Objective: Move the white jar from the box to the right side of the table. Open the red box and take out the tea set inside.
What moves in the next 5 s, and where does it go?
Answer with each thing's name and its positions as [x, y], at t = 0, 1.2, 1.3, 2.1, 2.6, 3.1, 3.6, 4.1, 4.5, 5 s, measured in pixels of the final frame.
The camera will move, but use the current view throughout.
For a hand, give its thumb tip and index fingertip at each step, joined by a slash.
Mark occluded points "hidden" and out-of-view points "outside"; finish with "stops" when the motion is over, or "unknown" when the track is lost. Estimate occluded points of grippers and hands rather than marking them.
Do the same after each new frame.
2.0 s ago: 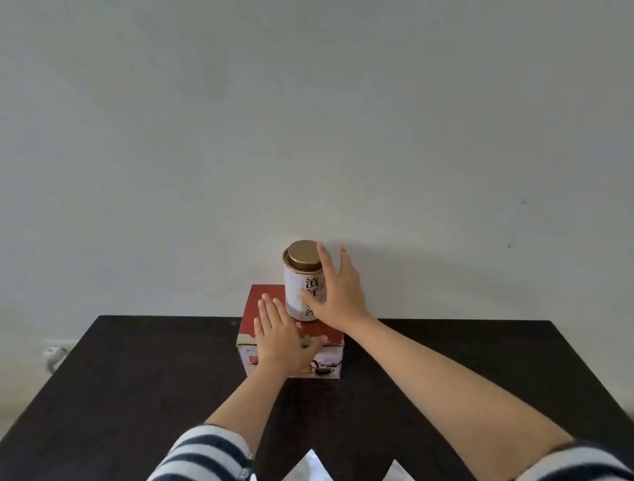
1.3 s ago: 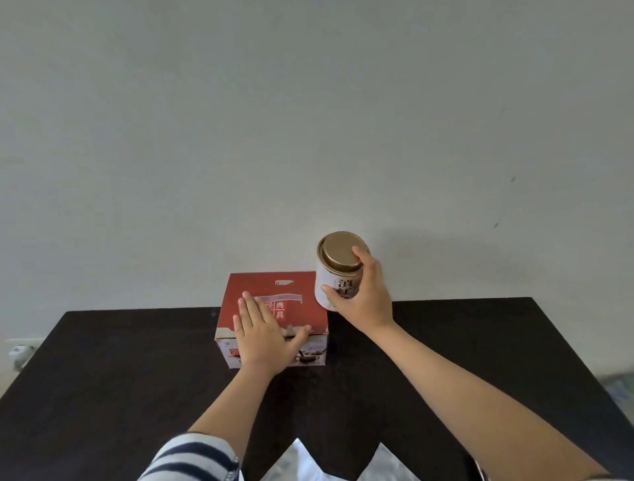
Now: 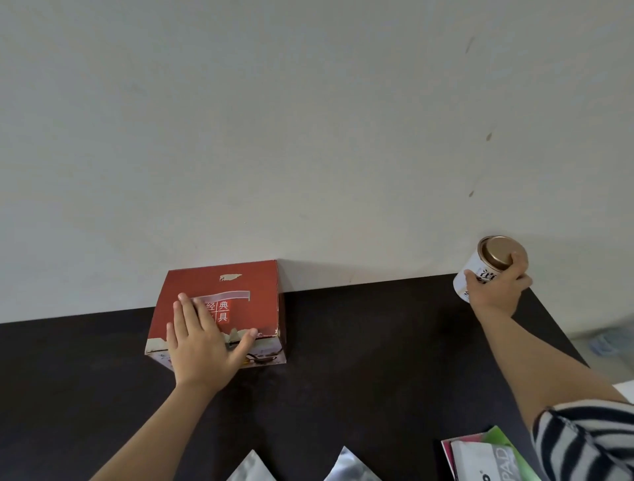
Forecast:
red cardboard box: [218, 314] [218, 314] [218, 314] [225, 321] [224, 323] [223, 323] [208, 382] [186, 424] [214, 379] [214, 383]
left hand: [254, 328]/[199, 305] [254, 329]/[201, 306] [255, 329]/[201, 305] [203, 328]/[202, 297] [213, 335]/[200, 297] [204, 350]/[154, 329] [176, 424]/[136, 393] [124, 417]/[94, 374] [173, 354]/[162, 322] [161, 354]/[163, 322]
right hand: [467, 275]/[512, 256] [447, 278]/[491, 256] [408, 286]/[439, 258] [238, 357]/[234, 338] [224, 372]/[230, 359] [239, 350]/[266, 310] [230, 444]/[260, 375] [211, 405]/[251, 350] [216, 357]/[249, 311] [138, 443]/[211, 358]

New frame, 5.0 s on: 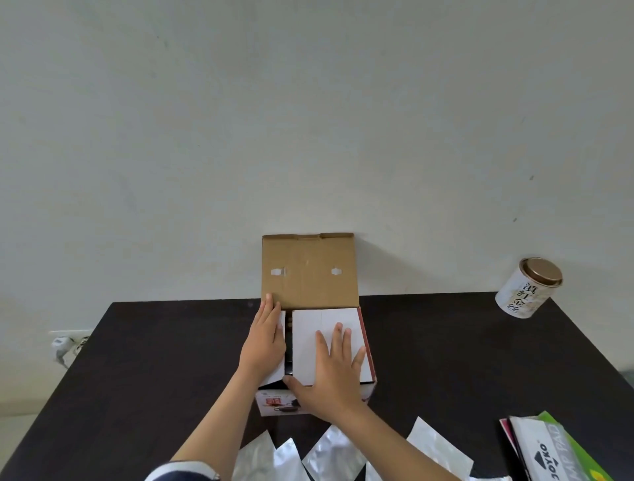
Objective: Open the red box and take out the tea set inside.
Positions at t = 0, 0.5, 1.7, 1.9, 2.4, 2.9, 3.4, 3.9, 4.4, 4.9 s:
stack of round bamboo coasters: hidden [342, 358] [341, 352] [341, 352] [394, 335] [443, 328] [439, 303] stops
small glass teacup: hidden [342, 328] [342, 328] [342, 328] [342, 328] [342, 328] [342, 328] [342, 328] [341, 329] [354, 304]
right hand: [283, 373]/[320, 325] [388, 319]/[380, 300] [322, 378]/[345, 319] [325, 376]/[344, 321] [377, 352]/[405, 314] [426, 337]/[447, 321] [418, 311]/[445, 295] [346, 326]/[346, 309] [322, 329]/[340, 317] [342, 315]/[359, 290]

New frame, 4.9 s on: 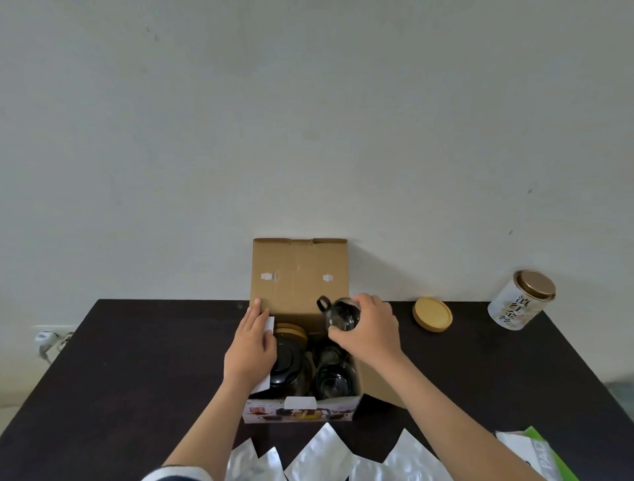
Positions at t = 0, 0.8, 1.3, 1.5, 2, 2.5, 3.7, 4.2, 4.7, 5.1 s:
small glass teacup: [344, 314] [482, 329] [480, 306] [481, 304] stops
small glass teacup: [334, 382] [334, 382] [334, 382] [334, 382] [334, 382] [337, 379] [487, 344] [488, 327] [499, 330] [499, 330]
left hand: [270, 328]/[268, 304] [266, 331]/[264, 308] [264, 333]/[265, 308] [265, 332]/[264, 308] [268, 330]/[265, 307] [279, 331]/[265, 308] [294, 337]/[268, 307] [291, 340]/[271, 310] [295, 339]/[272, 309] [298, 339]/[272, 309]
right hand: [330, 325]/[349, 299] [480, 344]/[474, 311] [486, 318]/[474, 306] [488, 316]/[480, 299] [369, 336]/[359, 315] [315, 387]/[331, 367] [472, 351]/[490, 334] [473, 335]/[488, 322] [406, 330]/[406, 309] [329, 356]/[325, 336]

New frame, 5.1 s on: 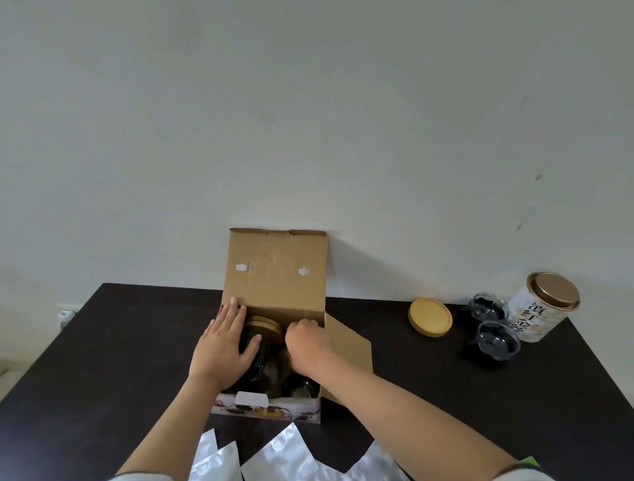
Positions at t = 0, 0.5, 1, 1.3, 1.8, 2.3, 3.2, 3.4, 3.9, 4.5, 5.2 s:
small glass teacup: [303, 347] [302, 348] [323, 332] [455, 373] [505, 376] [509, 381] stops
small glass teacup: [300, 388] [300, 388] [300, 388] [300, 388] [300, 388] [300, 388] [299, 382] [296, 342] [527, 356] [554, 353] [542, 353]
right hand: [299, 354]/[299, 332] [283, 356]/[299, 321] [307, 347]/[334, 319] [438, 389]/[456, 366] [490, 393]/[513, 365] [415, 359]/[432, 327] [280, 376]/[288, 356] [280, 361]/[287, 320] [499, 363]/[532, 346] [530, 357]/[561, 353] [521, 343]/[535, 331]

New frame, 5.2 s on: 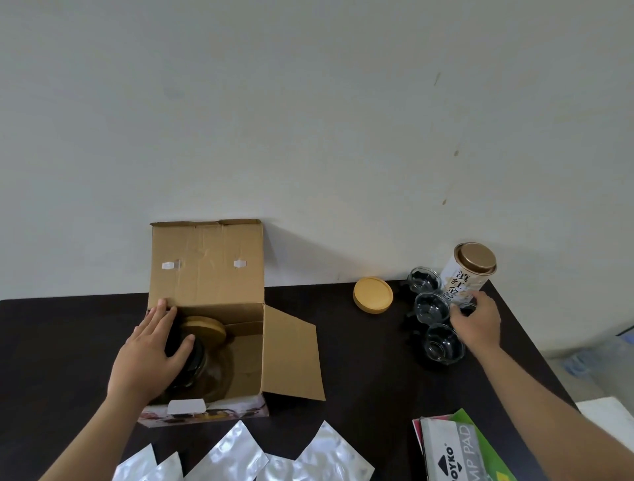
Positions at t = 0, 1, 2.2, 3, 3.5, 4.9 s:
stack of round bamboo coasters: [203, 329] [204, 324] [271, 290] [342, 335] [337, 330] [332, 334]
left hand: [193, 336]/[175, 305] [194, 331]/[176, 303] [192, 332]/[174, 302] [193, 332]/[176, 303] [193, 333]/[176, 303] [159, 412]/[139, 329]
right hand: [451, 309]/[462, 296] [185, 311]/[219, 325] [282, 290]/[289, 300] [333, 358]/[364, 332] [332, 348]/[359, 322] [162, 395]/[176, 330]

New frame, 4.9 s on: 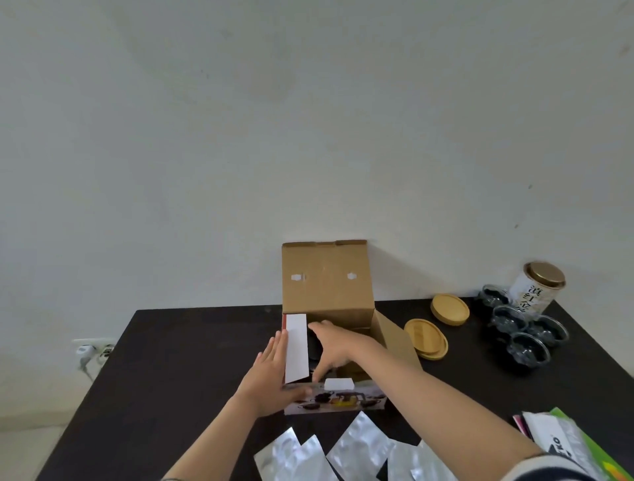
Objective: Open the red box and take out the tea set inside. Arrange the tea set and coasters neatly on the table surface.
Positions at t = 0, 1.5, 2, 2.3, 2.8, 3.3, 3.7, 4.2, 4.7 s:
red cardboard box: [332, 350] [332, 350] [332, 350] [286, 354] [276, 368] [278, 367] [281, 366] [278, 376] [275, 380]
glass teapot with black lid: [320, 354] [376, 318] stops
left hand: [320, 389]/[284, 326] [259, 387]/[238, 326] [270, 384]/[230, 328] [261, 384]/[224, 343] [251, 396]/[215, 356] [266, 399]/[225, 356] [269, 401]/[226, 358] [273, 409]/[217, 353] [248, 397]/[212, 356]
right hand: [311, 380]/[305, 331] [378, 322]/[380, 286] [349, 383]/[373, 396] [346, 384]/[345, 385] [337, 375]/[345, 370] [303, 388]/[313, 373] [311, 309]/[324, 300] [294, 367]/[329, 292] [298, 400]/[310, 349]

